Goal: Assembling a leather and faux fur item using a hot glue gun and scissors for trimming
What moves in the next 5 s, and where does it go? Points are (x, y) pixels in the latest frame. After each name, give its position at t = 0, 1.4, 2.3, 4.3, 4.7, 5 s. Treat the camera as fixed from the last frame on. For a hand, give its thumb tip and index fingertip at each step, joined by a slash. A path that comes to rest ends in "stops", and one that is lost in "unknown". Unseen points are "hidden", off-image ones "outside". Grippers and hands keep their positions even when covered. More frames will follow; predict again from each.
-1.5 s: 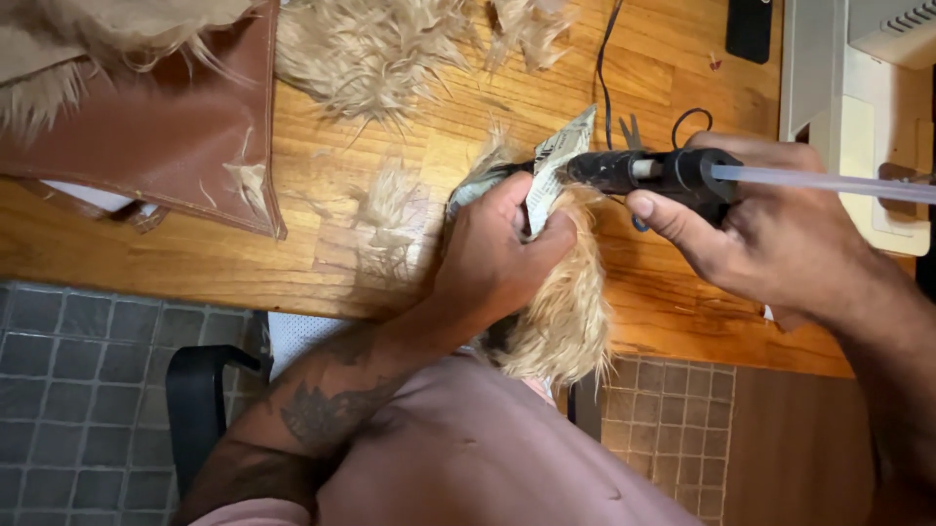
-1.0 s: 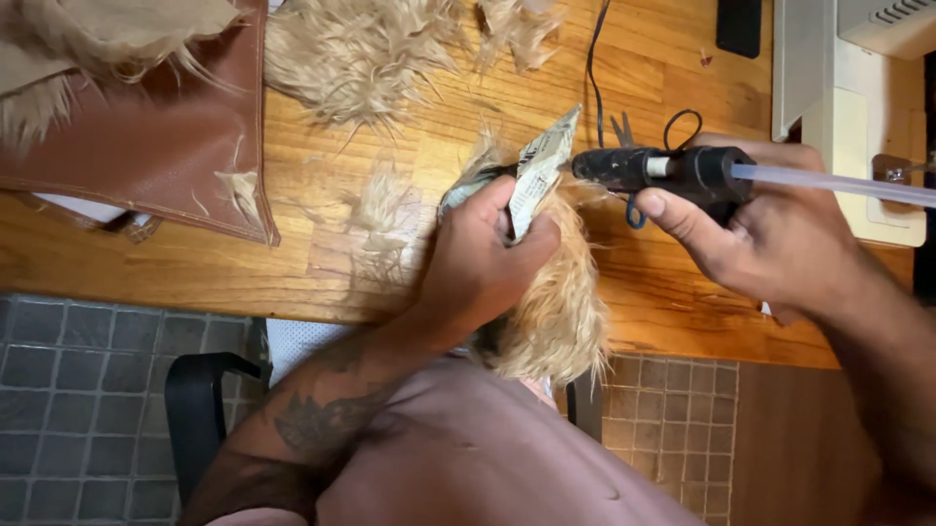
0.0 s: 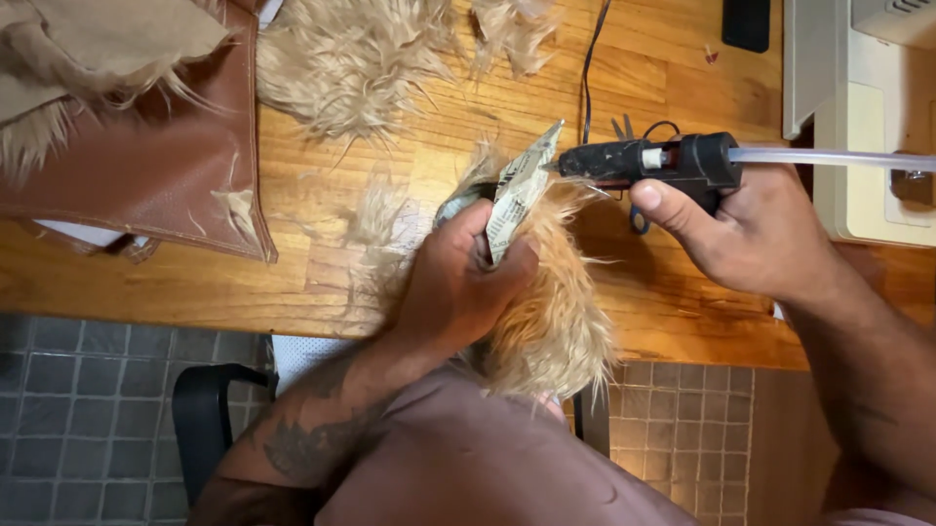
black hot glue gun: (661, 162) (644, 180) (631, 201) stops
small tuft of tan faux fur: (377, 219) (355, 223) (321, 193) (479, 71) (520, 103) (562, 110)
left hand: (528, 242)/(503, 261) (380, 216)/(363, 209) (313, 187)/(314, 174) (400, 32)/(426, 102) (533, 113)/(530, 104) (567, 139)/(561, 104)
right hand: (640, 195)/(642, 217) (648, 211)/(663, 146) (650, 195)/(645, 114) (481, 58)/(495, 54) (592, 87)/(603, 34) (586, 75)/(610, 58)

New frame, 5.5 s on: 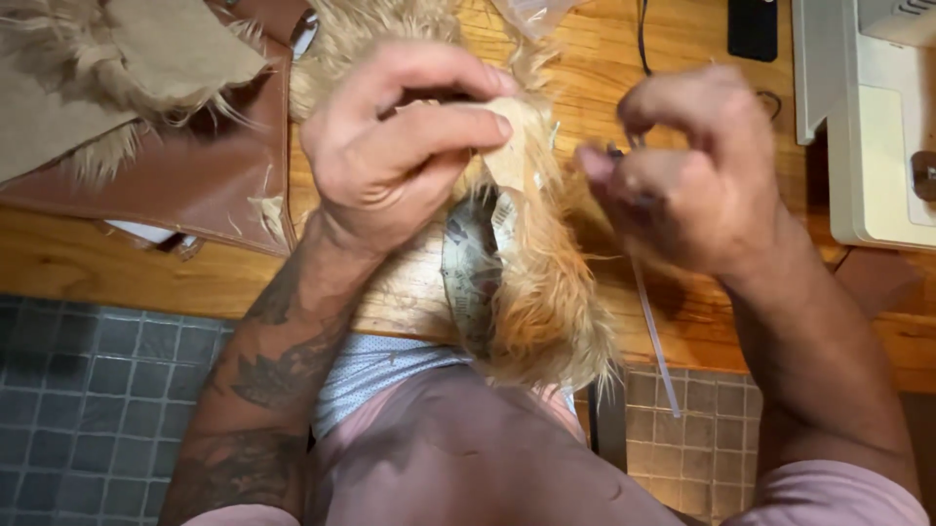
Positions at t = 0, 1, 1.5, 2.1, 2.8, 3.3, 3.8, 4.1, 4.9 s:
small tuft of tan faux fur: (519, 143) (531, 159) (512, 162) (508, 115) (523, 150) (526, 149) stops
left hand: (506, 113)/(506, 118) (516, 180)/(517, 190) (510, 204)/(512, 167) (539, 223)/(483, 134) (511, 197)/(501, 177) (521, 198)/(480, 153) (512, 194)/(491, 159) (515, 197)/(483, 150) (521, 193)/(532, 158)
right hand: (601, 136)/(640, 163) (519, 129)/(539, 110) (482, 115)/(501, 104) (515, 45)/(567, 70) (526, 104)/(537, 88) (528, 107)/(536, 91) (543, 95)/(554, 96) (533, 102)/(545, 112) (546, 110)/(559, 114)

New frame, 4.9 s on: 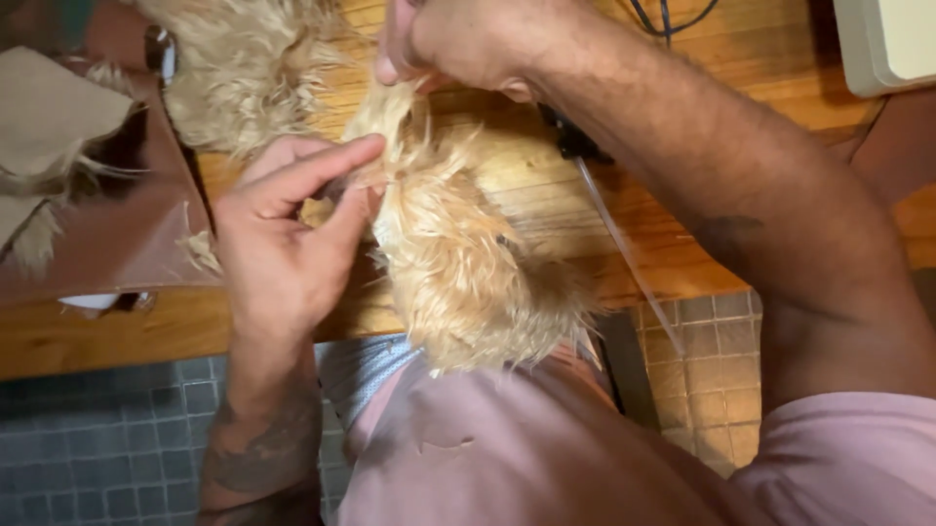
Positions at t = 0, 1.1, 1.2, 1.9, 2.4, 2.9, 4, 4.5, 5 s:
fur-covered newspaper mask: (468, 263) (454, 270) (454, 268) (459, 269) (456, 267) (424, 278) (382, 297) (388, 293) (391, 293)
small tuft of tan faux fur: (386, 120) (375, 141) (376, 144) (373, 138) (377, 128) (322, 159) (299, 180) (292, 179) (290, 170)
left hand: (378, 179)/(370, 138) (348, 137)/(363, 161) (346, 137)/(364, 167) (402, 163)/(386, 174) (402, 172)/(372, 161) (342, 198)/(311, 194) (323, 209)/(292, 203) (325, 215)/(289, 205) (321, 219)/(281, 216)
right hand: (409, 63)/(411, 66) (384, 86)/(356, 87) (396, 128)/(368, 115) (379, 125)/(389, 133) (429, 80)/(387, 103) (357, 132)/(320, 111) (289, 175)/(292, 157) (301, 169)/(286, 154) (334, 89)/(328, 48)

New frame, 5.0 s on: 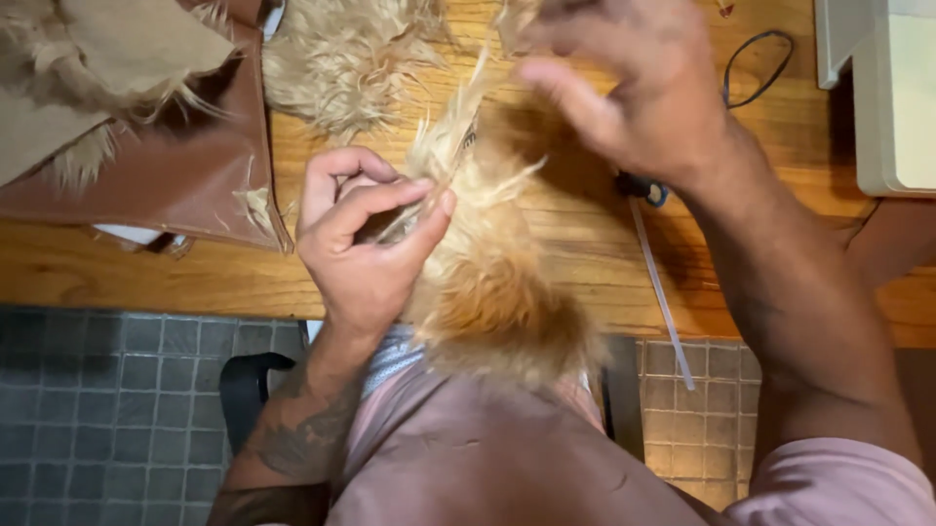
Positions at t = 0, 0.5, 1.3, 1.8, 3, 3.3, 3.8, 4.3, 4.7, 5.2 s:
black hot glue gun: (635, 184) (635, 184) (635, 184) (635, 184) (635, 184) (635, 184) (635, 184) (635, 184) (635, 184) (648, 163)
fur-covered newspaper mask: (486, 278) (502, 266) (553, 276) (488, 346) (514, 158) (500, 162) (473, 167) (476, 156) (527, 133) (534, 131)
small tuft of tan faux fur: (442, 143) (481, 134) (554, 142) (471, 206) (463, 145) (456, 131) (468, 115) (464, 105) (484, 104) (518, 111)
left hand: (450, 194)/(423, 183) (535, 280)/(481, 249) (543, 319)/(528, 314) (490, 276)/(527, 184) (495, 147)/(492, 123) (476, 135)/(483, 116) (451, 97)/(431, 94) (429, 93)/(430, 82) (465, 123)/(442, 106) (506, 113)/(498, 96)
right hand: (517, 81)/(520, 46) (535, 174)/(526, 87) (582, 298)/(655, 99) (609, 276)/(674, 122) (491, 156)/(540, 102) (506, 130)/(565, 55) (501, 112)/(526, 100) (500, 100)/(529, 61) (658, 81)/(693, 24) (679, 195)/(665, 136)

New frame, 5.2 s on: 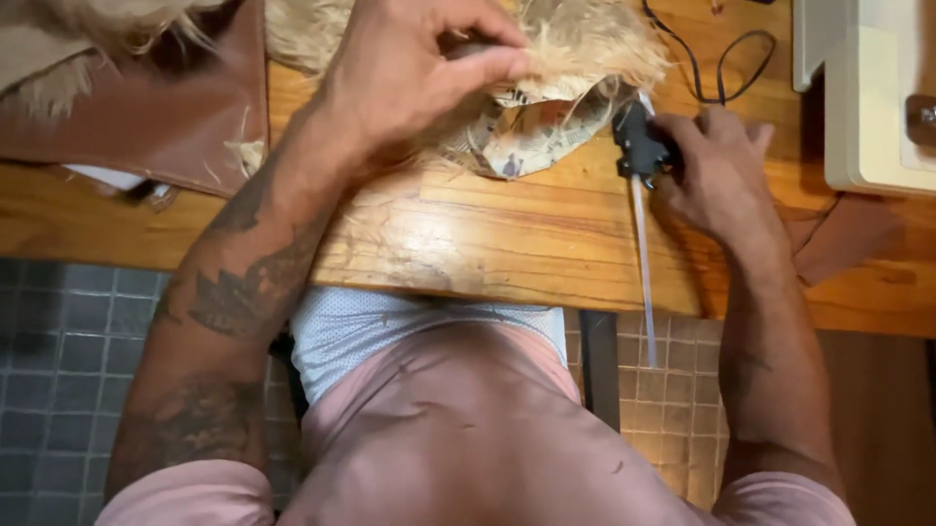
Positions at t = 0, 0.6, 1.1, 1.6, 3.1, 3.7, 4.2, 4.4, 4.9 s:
black hot glue gun: (641, 143) (730, 127) (492, 146) (491, 131) (479, 152) (524, 162) (725, 141) (725, 135) (797, 179)
fur-covered newspaper mask: (553, 88) (532, 87) (526, 73) (522, 71) (530, 79) (529, 83) (527, 89) (539, 88) (543, 90)
small tuft of tan faux fur: (538, 66) (522, 50) (508, 60) (507, 59) (497, 62) (507, 59) (496, 59) (510, 58) (501, 53)
left hand: (528, 66)/(519, 50) (510, 34)/(511, 25) (512, 39)/(498, 43) (510, 34)/(501, 40) (507, 36)/(498, 50) (505, 38)/(504, 39) (491, 27)/(492, 32) (510, 37)/(467, 45) (503, 82)/(472, 40)
right hand: (666, 177)/(657, 119) (728, 153)/(710, 134) (506, 171)/(518, 149) (510, 156)/(533, 151) (507, 169)/(539, 182) (549, 175)/(571, 186) (710, 148)/(730, 151) (705, 172)/(755, 128) (730, 130)/(763, 69)

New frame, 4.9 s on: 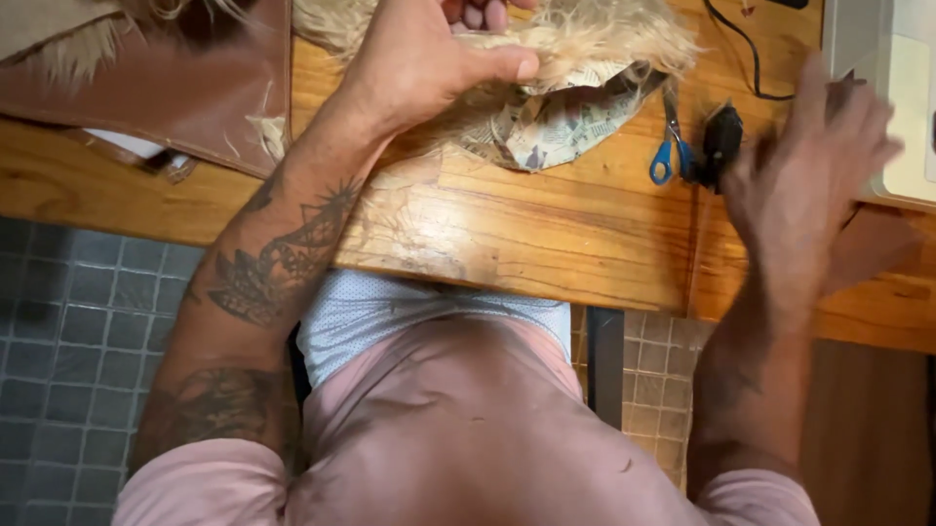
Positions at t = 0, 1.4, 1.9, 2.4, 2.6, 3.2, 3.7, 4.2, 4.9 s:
fur-covered newspaper mask: (573, 80) (545, 81) (592, 41) (586, 7) (566, 17) (564, 45) (543, 27) (519, 16) (508, 14)
small tuft of tan faux fur: (534, 41) (513, 48) (602, 27) (706, 1) (687, 7) (695, 51) (679, 24) (642, 12) hidden
left hand: (534, 70)/(505, 26) (505, 56)/outside outside (573, 88)/(572, 61) (576, 40)/(575, 59) (605, 70)/(605, 88) (575, 44)/(575, 65) (544, 14)/(547, 33) outside
right hand: (757, 133)/(796, 72) (537, 70)/outside (620, 42)/outside (633, 53)/outside (608, 86)/(712, 4) (688, 1)/(702, 6) (654, 61)/outside (668, 64)/outside (550, 168)/(579, 155)

